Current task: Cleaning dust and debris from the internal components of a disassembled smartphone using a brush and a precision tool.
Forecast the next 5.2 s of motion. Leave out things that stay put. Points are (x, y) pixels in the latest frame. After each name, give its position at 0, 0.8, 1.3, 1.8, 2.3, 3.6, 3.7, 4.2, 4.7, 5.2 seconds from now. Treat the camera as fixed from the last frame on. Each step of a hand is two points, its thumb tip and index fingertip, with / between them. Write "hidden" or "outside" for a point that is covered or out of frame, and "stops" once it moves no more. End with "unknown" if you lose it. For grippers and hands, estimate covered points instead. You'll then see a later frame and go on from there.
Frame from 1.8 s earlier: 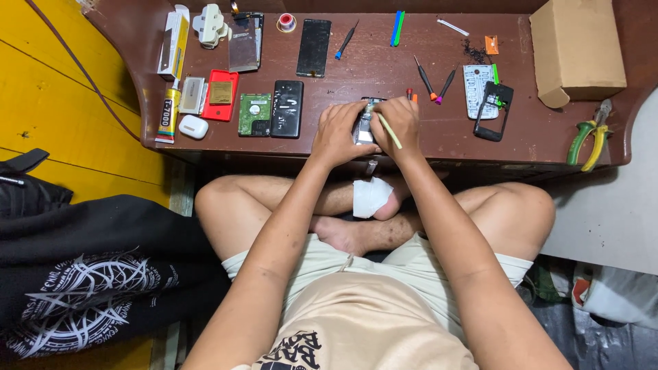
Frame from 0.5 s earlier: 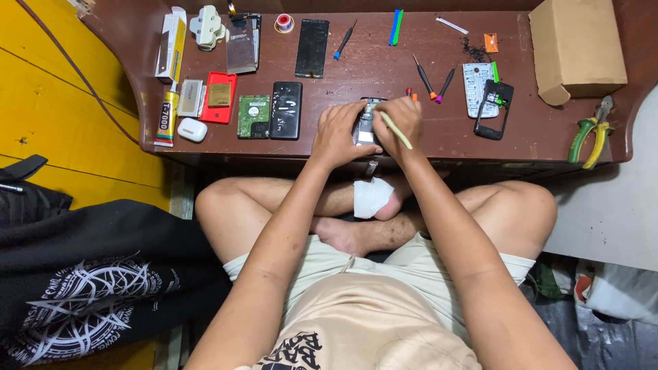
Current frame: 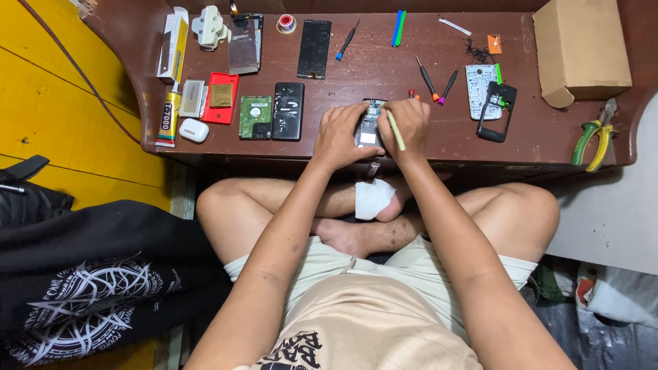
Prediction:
pale green toothbrush: (394, 127) (389, 131) (390, 131) (386, 130) (381, 163) (390, 135) (392, 129) (378, 125) stops
left hand: (383, 152)/(370, 104) (383, 153)/(369, 103) (382, 154)/(367, 101) (373, 144)/(366, 102) (351, 118)/(358, 98) (365, 133)/(359, 102) stops
right hand: (383, 109)/(383, 108) (376, 111)/(377, 108) (380, 111)/(378, 108) (378, 114)/(375, 111) (364, 142)/(358, 138) (375, 122)/(367, 115) (381, 114)/(378, 108) (371, 121)/(369, 108) stops

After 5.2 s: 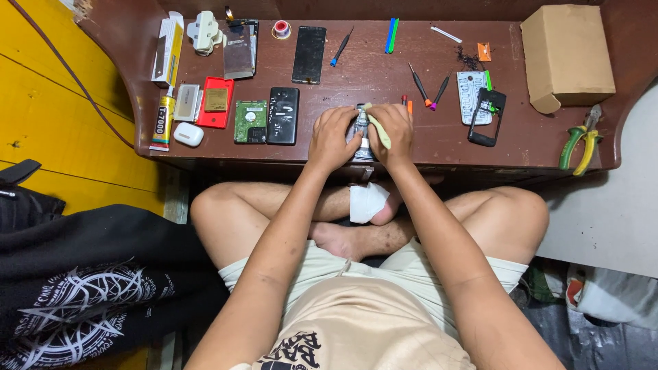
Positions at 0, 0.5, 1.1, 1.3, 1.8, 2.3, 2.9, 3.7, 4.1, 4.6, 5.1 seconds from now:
right hand: (372, 123)/(365, 114) (376, 117)/(370, 109) (372, 118)/(367, 113) (373, 119)/(369, 113) (369, 119)/(367, 114) (381, 114)/(379, 110) (376, 118)/(373, 114) (379, 114)/(378, 108) (376, 113)/(376, 108) stops

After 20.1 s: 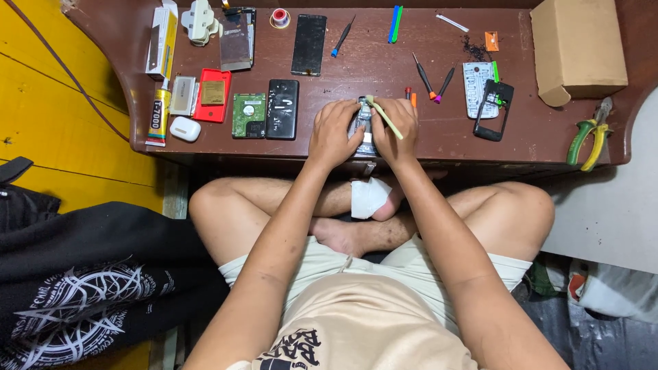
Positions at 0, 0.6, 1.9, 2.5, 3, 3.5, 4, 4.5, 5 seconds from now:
pale green toothbrush: (386, 118) (385, 121) (384, 121) (377, 126) (375, 130) (382, 127) (384, 128) (386, 127) (381, 133)
right hand: (374, 108)/(372, 102) (374, 108)/(371, 103) (370, 112)/(370, 105) (369, 115)/(369, 105) (366, 119)/(367, 108) (369, 115)/(369, 107) (368, 112)/(369, 105) (372, 110)/(373, 107) (367, 118)/(368, 112)

